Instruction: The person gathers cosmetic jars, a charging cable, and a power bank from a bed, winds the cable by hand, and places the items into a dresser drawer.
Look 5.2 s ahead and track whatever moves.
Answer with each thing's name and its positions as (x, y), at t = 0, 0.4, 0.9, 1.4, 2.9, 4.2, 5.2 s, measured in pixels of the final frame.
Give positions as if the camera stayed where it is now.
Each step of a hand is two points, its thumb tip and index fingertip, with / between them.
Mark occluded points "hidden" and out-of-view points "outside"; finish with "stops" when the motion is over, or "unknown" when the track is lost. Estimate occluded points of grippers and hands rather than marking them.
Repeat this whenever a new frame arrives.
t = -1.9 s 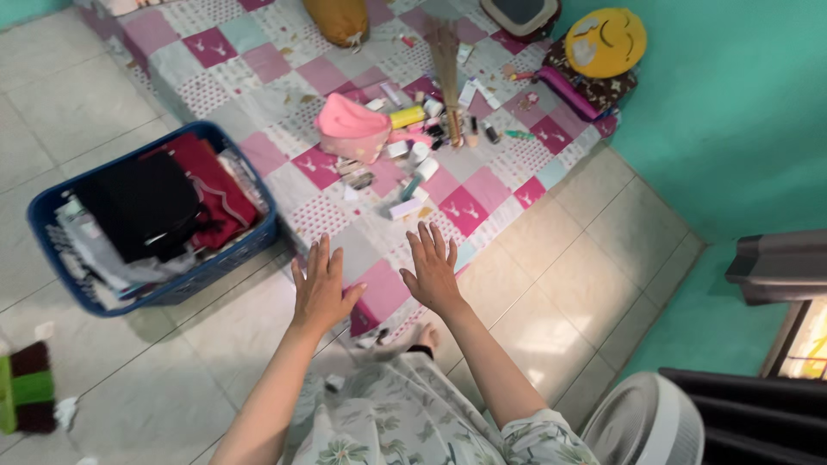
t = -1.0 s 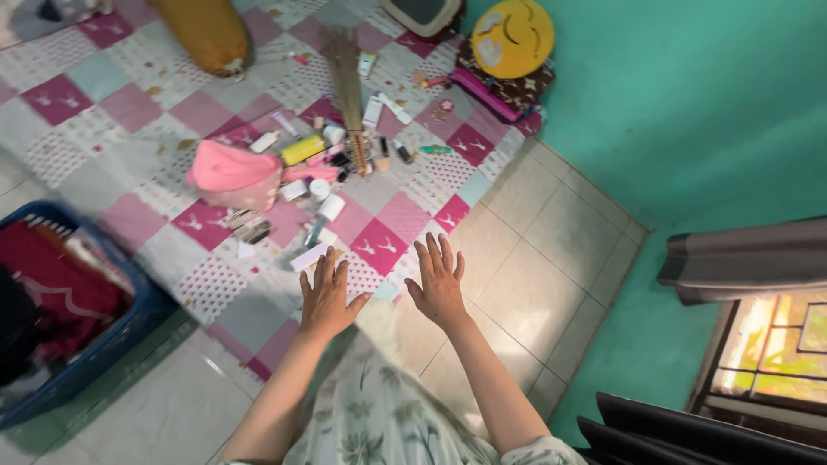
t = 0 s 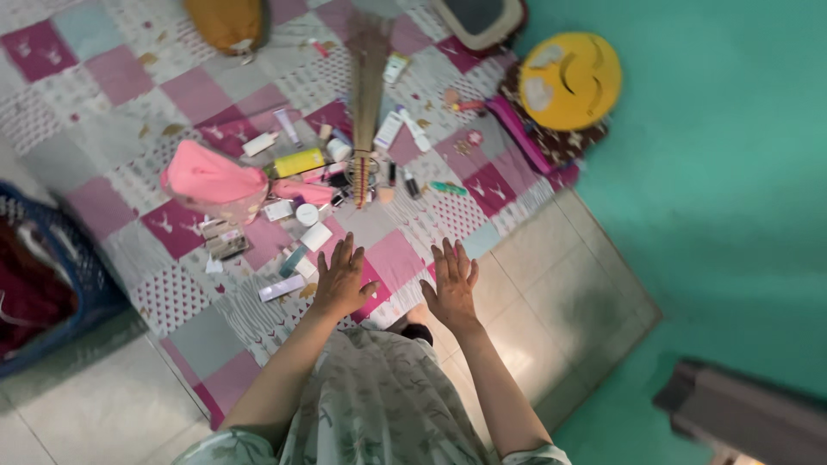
white cosmetic jar with blue text: (315, 236) (315, 236) (315, 236) (315, 236) (335, 263) (329, 358) outside
white cosmetic jar with grey text: (308, 214) (308, 214) (308, 214) (308, 214) (341, 224) (350, 305) outside
left hand: (376, 285)/(359, 249) (357, 280)/(329, 253) (355, 277)/(327, 258) (345, 259)/(320, 241) (334, 271)/(321, 266) (301, 368)/(301, 338) outside
right hand: (424, 287)/(436, 248) (406, 260)/(402, 224) (377, 247)/(367, 219) (356, 240)/(347, 219) (352, 222)/(347, 223) (372, 296)/(336, 284) outside

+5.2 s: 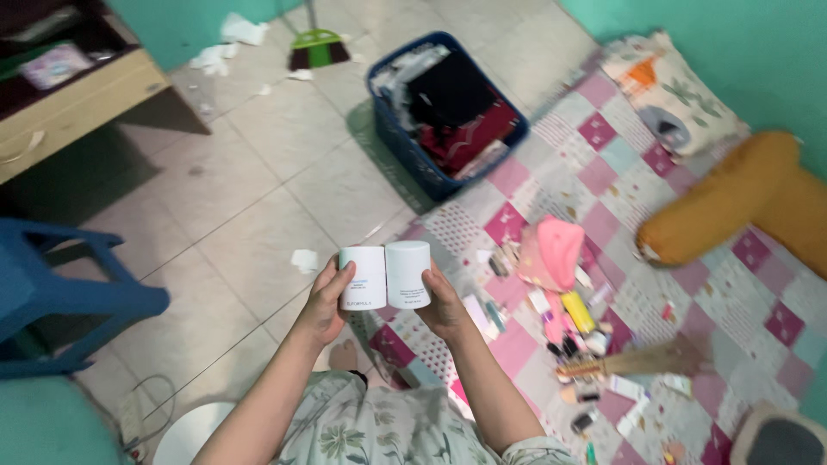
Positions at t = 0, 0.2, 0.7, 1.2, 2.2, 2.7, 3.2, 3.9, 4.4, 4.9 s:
white cosmetic jar with blue text: (363, 278) (326, 263) (302, 217) (300, 176) (77, 103) outside outside outside outside outside
white cosmetic jar with grey text: (408, 274) (370, 253) (342, 196) (334, 147) (118, 74) outside outside outside outside outside
left hand: (352, 263)/(362, 252) (311, 249)/(322, 235) (270, 207)/(290, 196) (267, 171)/(280, 159) (30, 94)/(57, 86) outside outside outside outside outside
right hand: (427, 273)/(410, 247) (391, 247)/(372, 231) (361, 179)/(338, 189) (348, 130)/(324, 141) (138, 52)/(123, 72) outside/(0, 18) outside outside outside outside

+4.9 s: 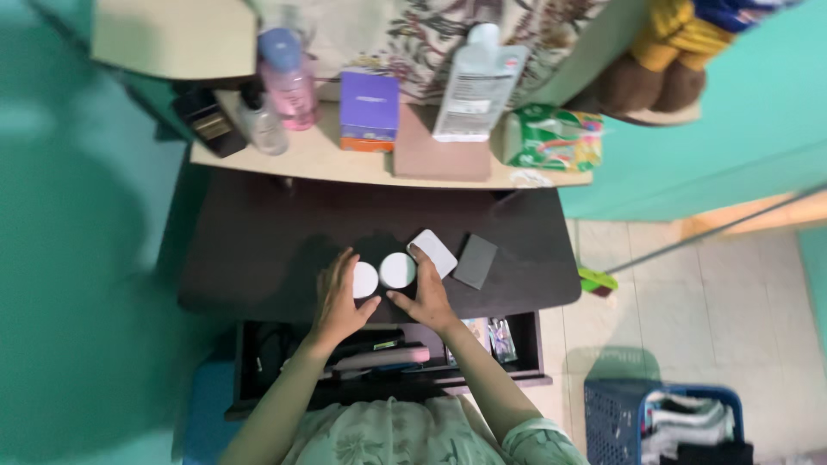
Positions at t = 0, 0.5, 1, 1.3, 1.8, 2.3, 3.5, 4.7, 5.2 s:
white cosmetic jar with blue text: (363, 279) (317, 257) (317, 257) hidden hidden hidden hidden hidden hidden
white cosmetic jar with grey text: (398, 270) (351, 249) (351, 249) hidden hidden hidden hidden hidden hidden
left hand: (377, 298)/(354, 254) (407, 304)/(408, 261) (522, 390)/(552, 351) outside outside outside outside outside outside
right hand: (391, 295)/(414, 247) (413, 304)/(449, 276) (534, 400)/(580, 409) outside outside outside outside outside outside

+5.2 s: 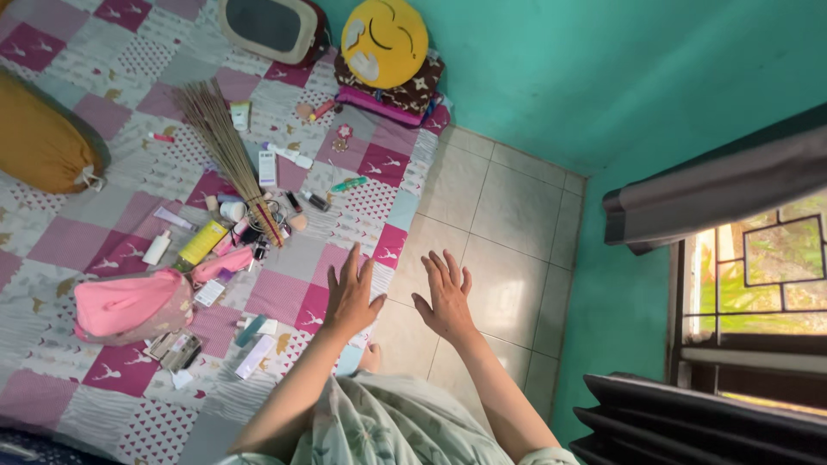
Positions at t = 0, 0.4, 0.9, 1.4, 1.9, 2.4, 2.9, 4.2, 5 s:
white charger with cable: hidden hidden hidden (298, 229) (298, 229) (298, 229) (298, 229) (287, 199) (313, 212)
left hand: (385, 297)/(370, 258) (380, 254)/(358, 222) (394, 224)/(364, 201) (381, 250)/(346, 236) (355, 262)/(324, 254) (346, 250)/(321, 245) (334, 237)/(310, 232) (309, 211)/(281, 206) (329, 216)/(297, 214)
right hand: (416, 298)/(426, 258) (418, 242)/(420, 203) (417, 200)/(405, 164) (393, 213)/(375, 186) (367, 233)/(350, 213) (344, 221)/(326, 209) (317, 212)/(298, 207) (290, 187)/(283, 194) (326, 213)/(273, 187)

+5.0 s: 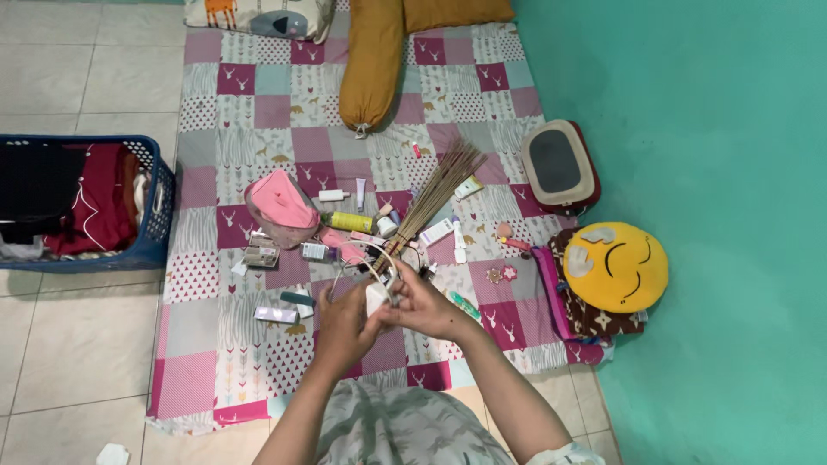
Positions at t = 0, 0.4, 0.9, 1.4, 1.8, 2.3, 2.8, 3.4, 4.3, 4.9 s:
white charger with cable: (377, 297) (370, 335) (369, 355) (303, 343) (279, 348) (195, 346) (154, 307) (295, 341) (267, 289) (316, 323)
left hand: (383, 311)/(372, 283) (374, 341)/(383, 323) (372, 343)/(389, 338) (287, 332)/(321, 320) (256, 338)/(293, 323) (162, 342)/(189, 325) (99, 309)/(125, 283) (305, 338)/(313, 312) (279, 287)/(260, 275) (332, 317)/(322, 297)
right hand: (381, 310)/(383, 254) (446, 240)/(442, 231) (394, 319)/(393, 317) (421, 332)/(407, 330) (467, 299)/(451, 307) (562, 262)/(554, 263) (529, 286)/(542, 280) (312, 306)/(303, 267) (319, 346)/(312, 333) (338, 348)/(327, 336)

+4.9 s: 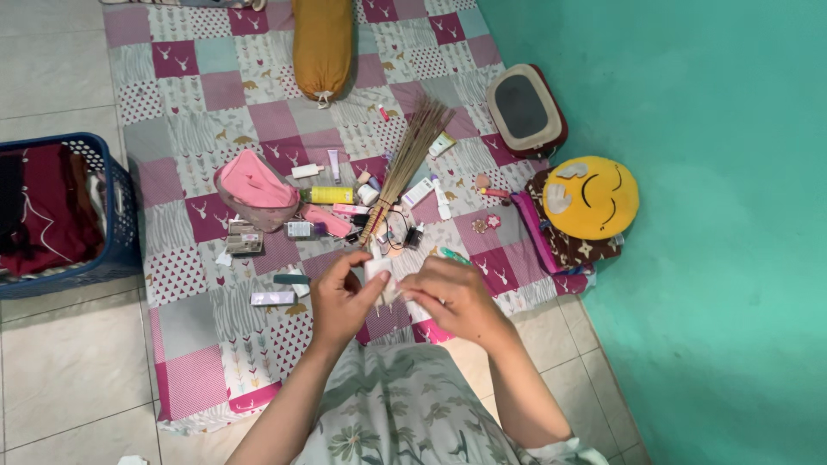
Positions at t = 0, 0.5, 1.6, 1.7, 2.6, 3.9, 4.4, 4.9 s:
white charger with cable: (381, 278) (406, 295) (350, 283) (341, 280) (322, 274) (380, 320) (383, 319) (326, 276)
left hand: (384, 274)/(370, 257) (397, 289)/(400, 273) (338, 280)/(331, 264) (329, 277)/(321, 263) (318, 269)/(305, 260) (378, 325)/(375, 301) (377, 326)/(376, 303) (317, 282)/(300, 264)
right hand: (410, 295)/(400, 285) (409, 269)/(404, 258) (361, 277)/(345, 275) (356, 283)/(341, 280) (363, 315)/(358, 308) (379, 286)/(383, 279) (384, 272)/(378, 287) (350, 295)/(338, 297)

